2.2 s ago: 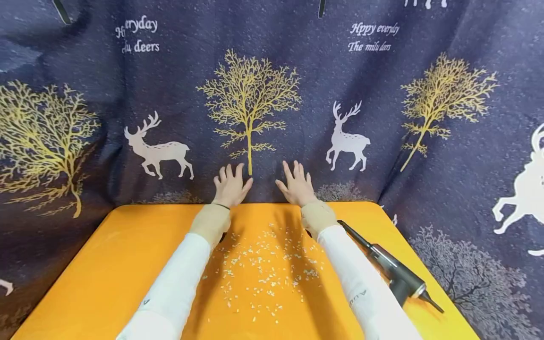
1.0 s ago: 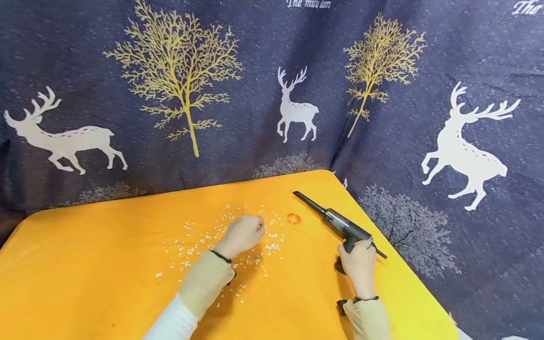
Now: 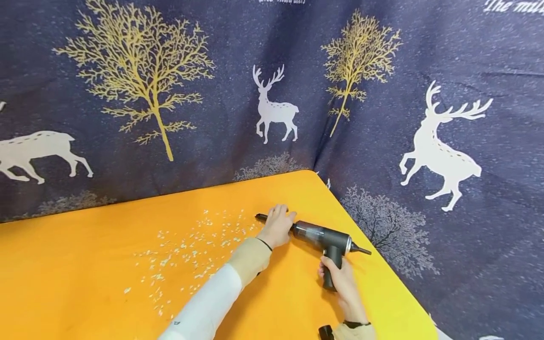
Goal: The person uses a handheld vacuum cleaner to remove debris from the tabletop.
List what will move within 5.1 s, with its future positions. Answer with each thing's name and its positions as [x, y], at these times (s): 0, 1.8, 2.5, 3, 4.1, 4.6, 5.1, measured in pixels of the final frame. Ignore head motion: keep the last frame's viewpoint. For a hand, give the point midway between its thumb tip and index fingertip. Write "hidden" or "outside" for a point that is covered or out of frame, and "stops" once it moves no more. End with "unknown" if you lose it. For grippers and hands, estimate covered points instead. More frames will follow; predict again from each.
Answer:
black handheld vacuum cleaner: [324, 237] [352, 288] [340, 286] [334, 278] [322, 273] [324, 276] [321, 278]
left hand: [294, 227] [327, 284] [318, 280] [314, 272] [303, 267] [305, 272] [300, 275]

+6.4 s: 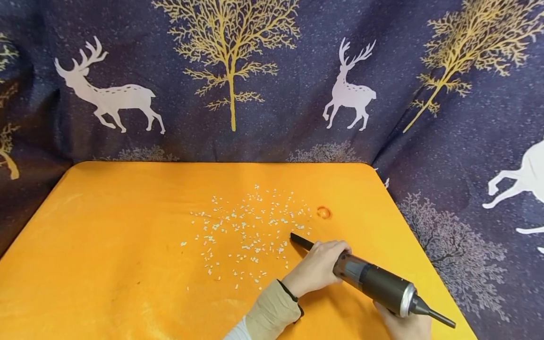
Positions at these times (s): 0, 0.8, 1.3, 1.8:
black handheld vacuum cleaner: [372, 280] [371, 279] [388, 290] [382, 290]
left hand: [348, 270] [349, 268] [365, 277] [359, 278]

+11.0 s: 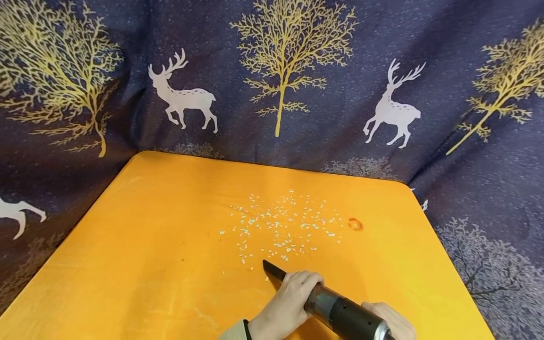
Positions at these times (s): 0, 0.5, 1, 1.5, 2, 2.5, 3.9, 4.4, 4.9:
black handheld vacuum cleaner: [337, 312] [347, 320] [339, 320] [326, 313] [306, 309] [300, 308] [320, 304] [318, 305] [316, 296]
left hand: [324, 302] [328, 310] [322, 310] [307, 305] [288, 302] [285, 300] [303, 295] [302, 293] [302, 287]

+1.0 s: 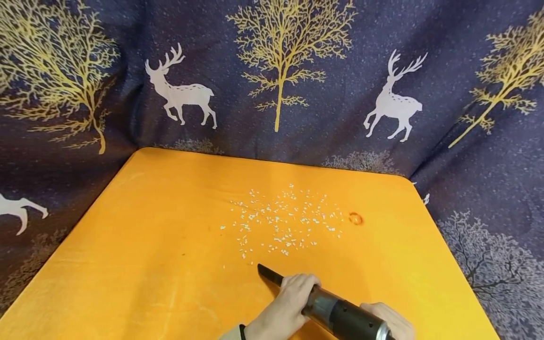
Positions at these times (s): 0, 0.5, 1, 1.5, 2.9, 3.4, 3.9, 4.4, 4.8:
black handheld vacuum cleaner: [337, 314] [324, 308] [304, 303] [298, 302] [318, 299] [316, 299] [315, 290] [302, 278] [297, 277]
left hand: [321, 305] [305, 300] [287, 296] [283, 295] [302, 289] [301, 288] [301, 282] [289, 267] [284, 267]
right hand: [352, 329] [336, 321] unknown

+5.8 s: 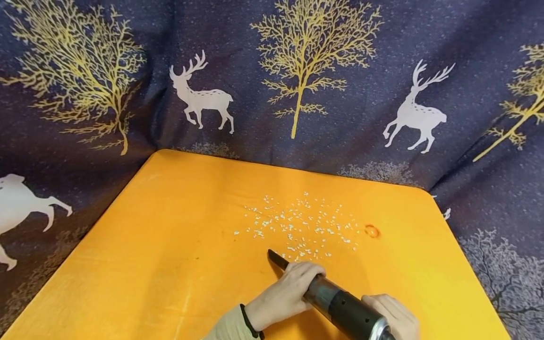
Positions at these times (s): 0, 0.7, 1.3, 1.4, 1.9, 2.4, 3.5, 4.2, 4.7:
black handheld vacuum cleaner: [338, 304] [348, 311] [348, 308] [350, 309] [361, 312] [360, 308] [372, 316] [381, 321] [373, 314]
left hand: [323, 293] [335, 299] [334, 297] [337, 299] [344, 302] [342, 300] [354, 305] [359, 310] [353, 305]
right hand: [357, 313] [373, 315] [369, 315] [372, 317] [379, 320] [381, 316] [392, 325] [402, 336] [396, 327]

